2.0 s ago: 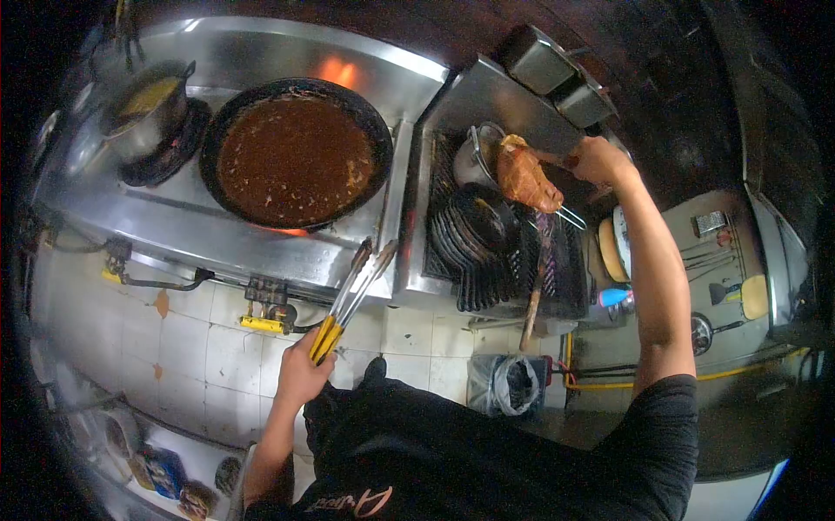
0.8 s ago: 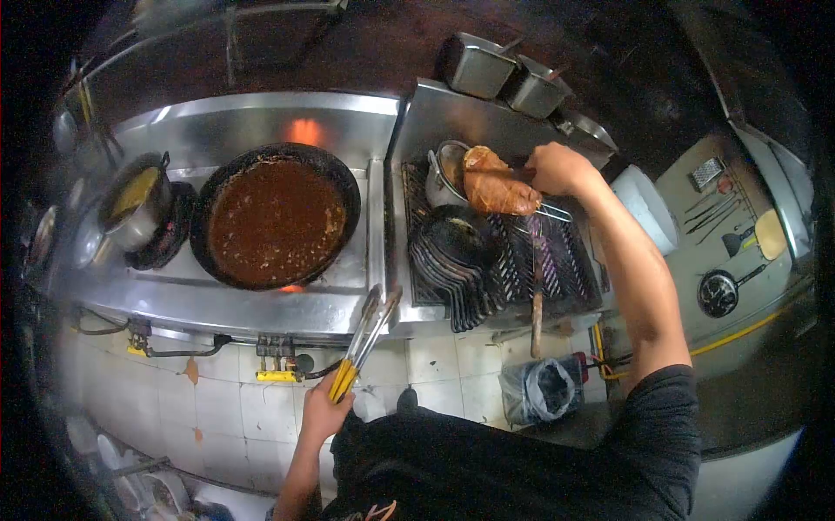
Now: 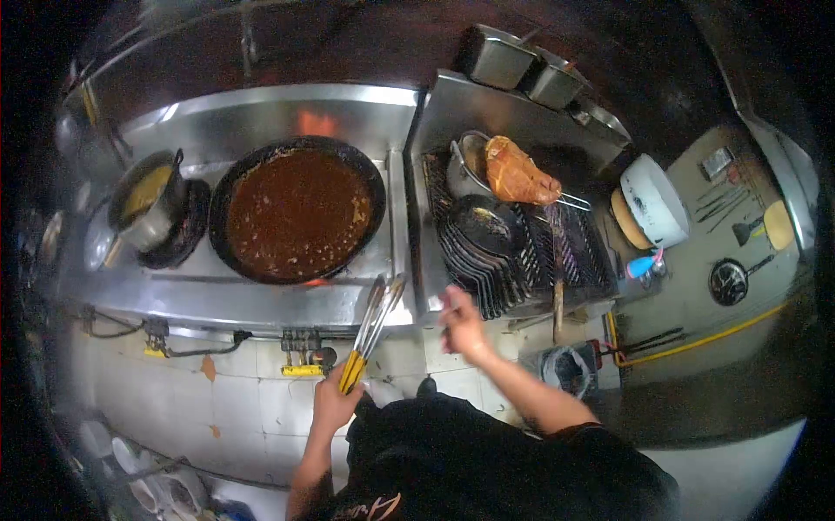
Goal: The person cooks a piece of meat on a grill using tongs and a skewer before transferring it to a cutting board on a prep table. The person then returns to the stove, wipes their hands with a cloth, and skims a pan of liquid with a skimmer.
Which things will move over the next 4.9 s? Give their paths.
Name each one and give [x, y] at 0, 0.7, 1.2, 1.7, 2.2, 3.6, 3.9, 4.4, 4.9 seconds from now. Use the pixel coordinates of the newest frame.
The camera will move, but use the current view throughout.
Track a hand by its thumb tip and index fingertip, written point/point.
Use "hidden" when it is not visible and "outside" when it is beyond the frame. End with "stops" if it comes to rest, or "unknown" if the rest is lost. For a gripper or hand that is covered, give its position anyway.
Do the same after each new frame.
yellow-handled metal tongs: [369, 333] [363, 334] [385, 341] [394, 360] [404, 377] [373, 401] [375, 388] [421, 305] [424, 289]
red-handled knife: [446, 317] [393, 263] stops
basting brush: [566, 68] [566, 68] [566, 68] [584, 62] [604, 57] [501, 130] [499, 134] [516, 103] [551, 126]
left hand: [363, 387]/[348, 365] [358, 384]/[348, 365] [409, 390]/[389, 382] unknown
right hand: [444, 311]/[449, 285] [530, 249]/[511, 220] [604, 62]/[599, 61] unknown

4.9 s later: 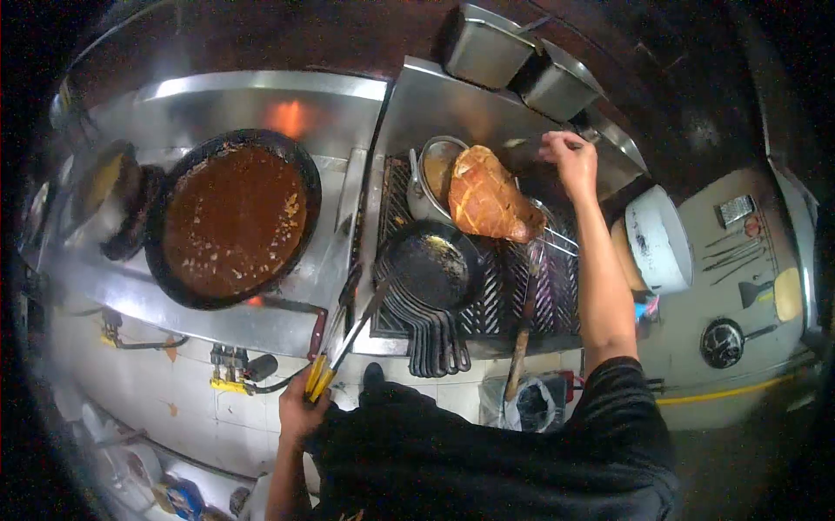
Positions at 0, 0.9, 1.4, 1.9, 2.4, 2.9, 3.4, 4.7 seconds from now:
yellow-handled metal tongs: [342, 336] [311, 343] [296, 348] [287, 357] [286, 354] [289, 343] [288, 342] [285, 348]
basting brush: [543, 145] [496, 143] [444, 127] [433, 140] [435, 126] [443, 131] [449, 121] [445, 128]
left hand: [325, 392]/[311, 367] [292, 397]/[280, 371] [279, 399]/[265, 373] [272, 406]/[257, 380] [270, 400]/[256, 377] stops
right hand: [547, 139]/[541, 143] [502, 133]/[501, 137] [441, 125]/[443, 125] [434, 133]/[432, 126] [431, 114]/[437, 114] [441, 114]/[444, 112] [448, 102]/[454, 103] [451, 111]/[451, 113]

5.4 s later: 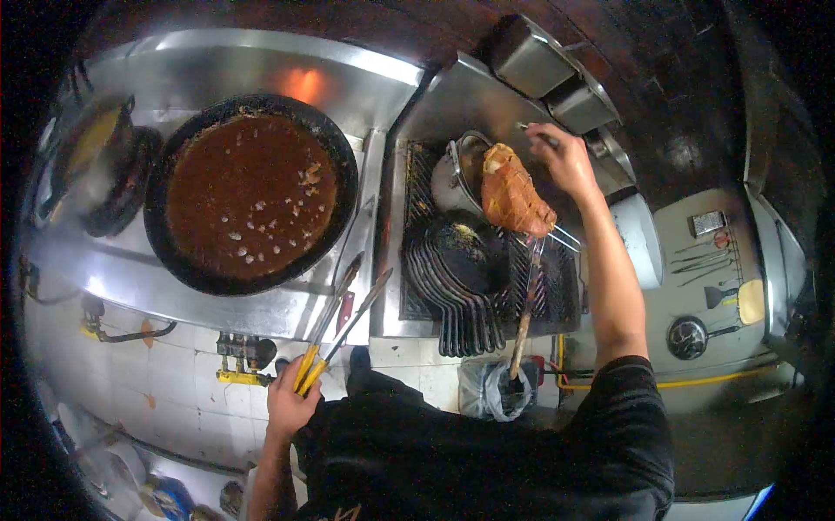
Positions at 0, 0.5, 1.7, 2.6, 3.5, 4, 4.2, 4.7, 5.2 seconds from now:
yellow-handled metal tongs: [337, 328] [331, 333] [350, 321] [369, 310] [374, 309] [375, 306] [379, 307] [364, 321] [342, 320]
basting brush: [539, 134] [525, 121] [530, 124] [561, 174] [572, 191] [574, 199] [580, 187] [521, 130] [548, 141]
left hand: [316, 383]/[302, 358] [315, 389]/[298, 364] [330, 385]/[321, 361] [352, 381]/[346, 360] [357, 384]/[355, 360] [354, 378]/[352, 354] [357, 377]/[353, 351] [347, 389]/[337, 363] [323, 387]/[316, 360]
right hand: [533, 144]/[528, 134] [528, 114]/[532, 107] [532, 126]/[530, 120] [583, 176]/[578, 173] [600, 188]/[597, 185] [602, 199]/[598, 196] [599, 190]/[596, 185] [524, 124]/[526, 117] [552, 123]/[555, 121]

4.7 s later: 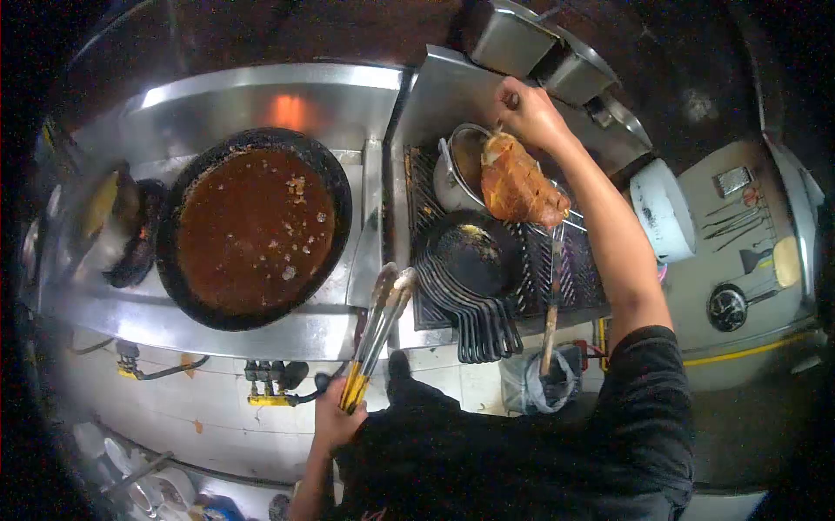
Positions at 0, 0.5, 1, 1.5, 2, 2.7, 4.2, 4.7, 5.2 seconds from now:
yellow-handled metal tongs: [374, 339] [352, 340] [380, 322] [406, 322] [401, 347] [530, 317] [565, 287] [558, 307] [588, 348]
basting brush: [505, 115] [540, 121] [574, 127] [671, 103] [620, 69] stops
left hand: [364, 406]/[352, 382] [340, 406]/[330, 381] [368, 396]/[362, 375] [412, 400]/[403, 382] [422, 419]/[407, 402] [527, 413]/[531, 368] [459, 440]/[449, 431] [441, 439]/[433, 429] [549, 357]/[527, 348]
right hand: [503, 109]/[503, 100] [538, 101]/[541, 97] [593, 114]/[593, 116] [695, 126]/[689, 121] [660, 75]/[653, 72] [511, 371]/[520, 337] [561, 297]/[562, 262] [550, 332]/[556, 299] [582, 395]/[590, 363]

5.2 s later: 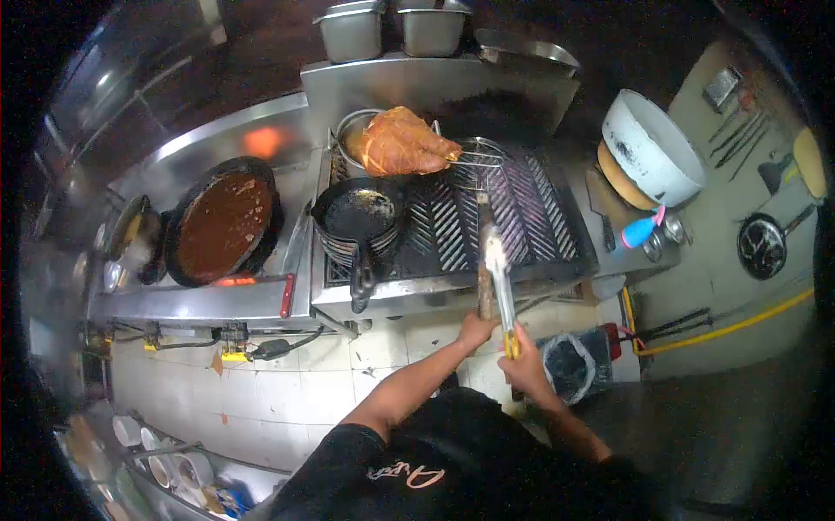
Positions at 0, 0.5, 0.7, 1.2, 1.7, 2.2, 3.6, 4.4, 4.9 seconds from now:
yellow-handled metal tongs: [502, 294] [450, 228] [437, 215] [413, 189] [398, 189] [399, 187] [554, 298] [591, 324] [579, 315]
scored pork leg: [403, 143] [403, 143] [403, 143] [395, 141] [394, 143] [395, 138] [546, 228] [591, 220] [572, 232]
long-handled wire skimmer: [484, 234] [462, 260] [453, 279] [445, 299] [409, 298] [427, 302] [438, 296] [459, 322] [507, 308]
left hand: [497, 322]/[478, 316] [466, 348]/[458, 327] [453, 368]/[451, 341] [402, 387]/[429, 370] [355, 407]/[397, 387] [366, 418]/[403, 396] [358, 422]/[394, 399] [363, 436]/[406, 413] [432, 412]/[467, 395]
right hand: [504, 358]/[511, 316] [449, 260]/[454, 224] [431, 239]/[438, 205] [410, 207]/[410, 191] [383, 205]/[388, 208] [388, 206]/[392, 210] [541, 330]/[543, 330] [568, 359]/[570, 355] [563, 343]/[566, 343]

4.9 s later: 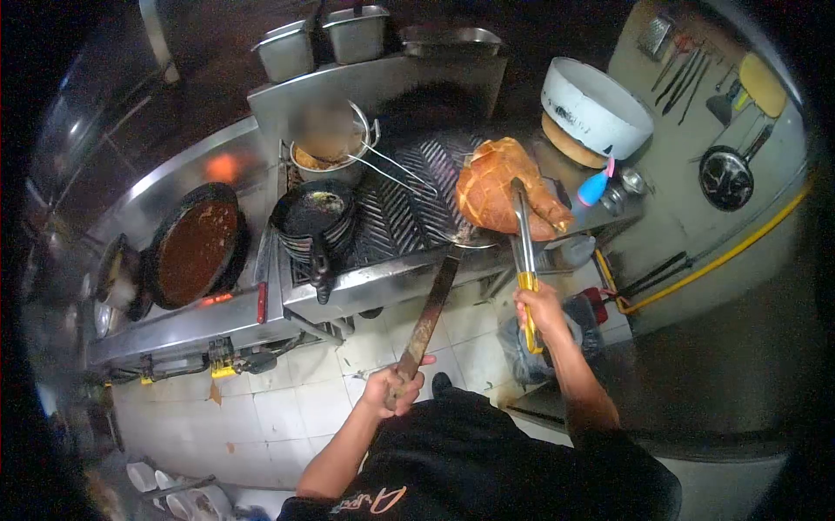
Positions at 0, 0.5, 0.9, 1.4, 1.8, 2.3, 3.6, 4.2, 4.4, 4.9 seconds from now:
yellow-handled metal tongs: [526, 264] [502, 253] [528, 278] [480, 284] [399, 229] [357, 232] [298, 251] [300, 292] [290, 308] [263, 302]
scored pork leg: [508, 190] [483, 198] [480, 202] [470, 207] [471, 209] [465, 210] [422, 207] [379, 230] [380, 232] [390, 221]
long-handled wire skimmer: [449, 267] [468, 257] [460, 258] [441, 274] [448, 271] [443, 273] [409, 270] [383, 285] [381, 285] [377, 281]
mesh strainer with wire handle: [331, 134] [331, 134] [331, 134] [331, 134] [337, 130] [337, 126] [297, 150] [332, 144] stops
left hand: [397, 379]/[432, 361] [432, 372]/[457, 352] [430, 375]/[443, 362] [410, 380]/[416, 366] [431, 382]/[429, 370] [426, 381]/[423, 367] [400, 378]/[400, 376] [385, 386]/[387, 379] [383, 379]/[387, 381] [367, 390]/[374, 388]
right hand: [516, 294]/[520, 295] [497, 277]/[501, 278] [536, 300]/[536, 300] [486, 314]/[484, 312] [399, 221]/[394, 233] [357, 220]/[351, 234] [297, 237]/[294, 253] [299, 290]/[303, 304] [295, 325]/[301, 327] [272, 329]/[274, 303]

